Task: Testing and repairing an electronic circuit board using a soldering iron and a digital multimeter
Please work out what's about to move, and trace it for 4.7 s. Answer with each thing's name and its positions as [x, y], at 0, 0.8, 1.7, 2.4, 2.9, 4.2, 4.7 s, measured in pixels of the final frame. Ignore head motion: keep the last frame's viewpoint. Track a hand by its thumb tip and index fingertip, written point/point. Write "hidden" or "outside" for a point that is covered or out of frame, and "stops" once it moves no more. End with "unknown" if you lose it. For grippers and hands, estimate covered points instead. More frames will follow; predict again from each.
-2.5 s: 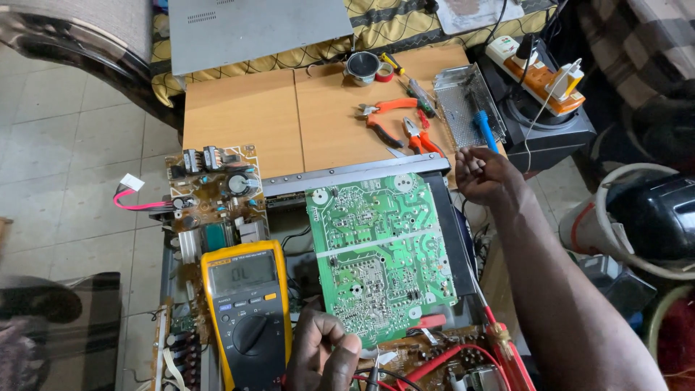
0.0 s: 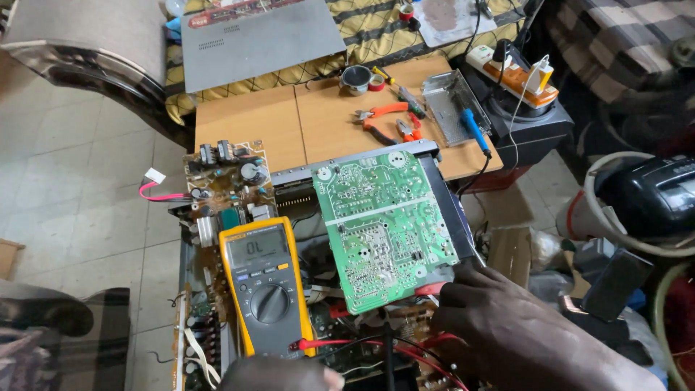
red multimeter probe: [437, 340] [469, 214] [435, 248] [419, 259] stops
black multimeter probe: [388, 343] [347, 339] [365, 320] [350, 317] stops
left hand: [381, 370]/outside [389, 364]/[363, 371] [384, 318]/[377, 310] [370, 327]/[368, 314] [374, 326]/[372, 311] stops
right hand: [438, 348]/[443, 332] [495, 279]/[467, 215] [453, 250]/[444, 247] [432, 266]/[431, 270] stops

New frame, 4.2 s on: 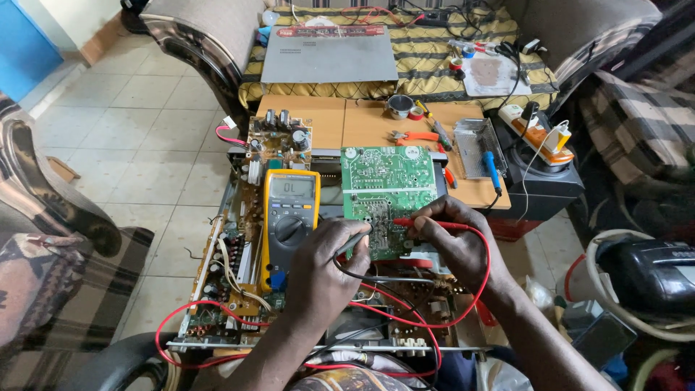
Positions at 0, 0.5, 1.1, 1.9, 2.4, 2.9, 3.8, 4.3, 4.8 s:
left hand: [366, 242]/[369, 230] [366, 241]/[369, 229] [369, 242]/[372, 231] [373, 245]/[376, 231] [373, 245]/[376, 231] [374, 244]/[377, 231] [373, 245]/[375, 231] [364, 250]/[366, 247] [369, 248]/[369, 241]

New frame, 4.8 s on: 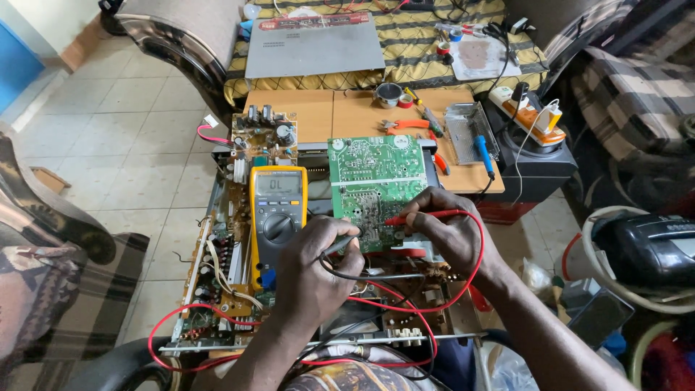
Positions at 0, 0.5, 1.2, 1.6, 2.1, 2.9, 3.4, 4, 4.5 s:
red multimeter probe: [404, 218] [403, 219] [404, 219] [403, 216] [401, 217] [398, 219] [398, 219] [399, 215] [401, 201]
black multimeter probe: [339, 245] [338, 245] [337, 245] [342, 245] [345, 245] [346, 245] [346, 246] [345, 245] [337, 232]
left hand: [356, 242]/[356, 235] [355, 242]/[356, 235] [355, 241]/[356, 235] [358, 243]/[361, 234] [361, 243]/[362, 232] [360, 243]/[363, 233] [361, 244]/[362, 233] [360, 242]/[361, 233] [351, 231]/[353, 208]
right hand: [410, 217]/[405, 219] [410, 216]/[405, 220] [407, 215]/[404, 218] [412, 213]/[406, 217] [405, 213]/[402, 218] [404, 216]/[399, 222] [403, 216]/[398, 222] [403, 211]/[398, 217] [412, 203]/[400, 199]

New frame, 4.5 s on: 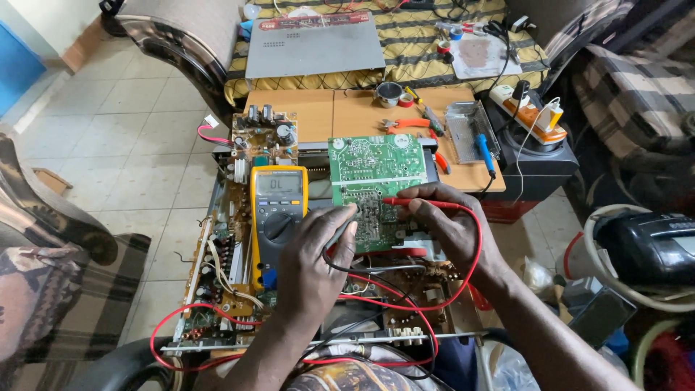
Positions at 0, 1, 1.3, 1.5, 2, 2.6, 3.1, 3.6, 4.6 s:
red multimeter probe: [402, 201] [407, 204] [406, 204] [406, 205] [408, 206] [409, 206] [409, 207] [409, 206] [411, 213]
black multimeter probe: [338, 231] [348, 233] [350, 233] stops
left hand: [352, 230]/[353, 207] [365, 224]/[369, 206] [368, 227]/[370, 210] stops
right hand: [413, 202]/[401, 199] [401, 209]/[398, 197] [400, 209]/[395, 198] [403, 208]/[400, 204] [405, 209]/[401, 206] [405, 209]/[403, 207] [406, 209]/[403, 207] [408, 209]/[405, 207] [411, 215]/[411, 216]

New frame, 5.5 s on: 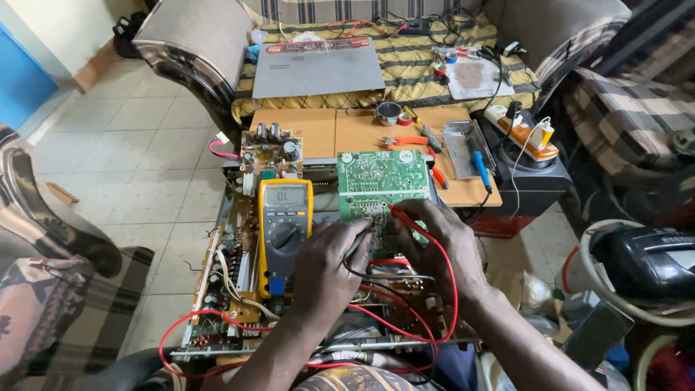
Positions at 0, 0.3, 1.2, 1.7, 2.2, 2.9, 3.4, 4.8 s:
red multimeter probe: [404, 218] [398, 230] stops
left hand: [370, 239]/[368, 222] [371, 239]/[368, 221] [369, 236]/[373, 225] [369, 235]/[370, 223] [368, 235]/[372, 222] [367, 236]/[370, 222] [367, 236]/[370, 222] [356, 234]/[361, 216]
right hand: [398, 223]/[399, 212] [390, 238]/[397, 227] [392, 233]/[399, 224] [391, 238]/[401, 228] [385, 238]/[397, 227] stops

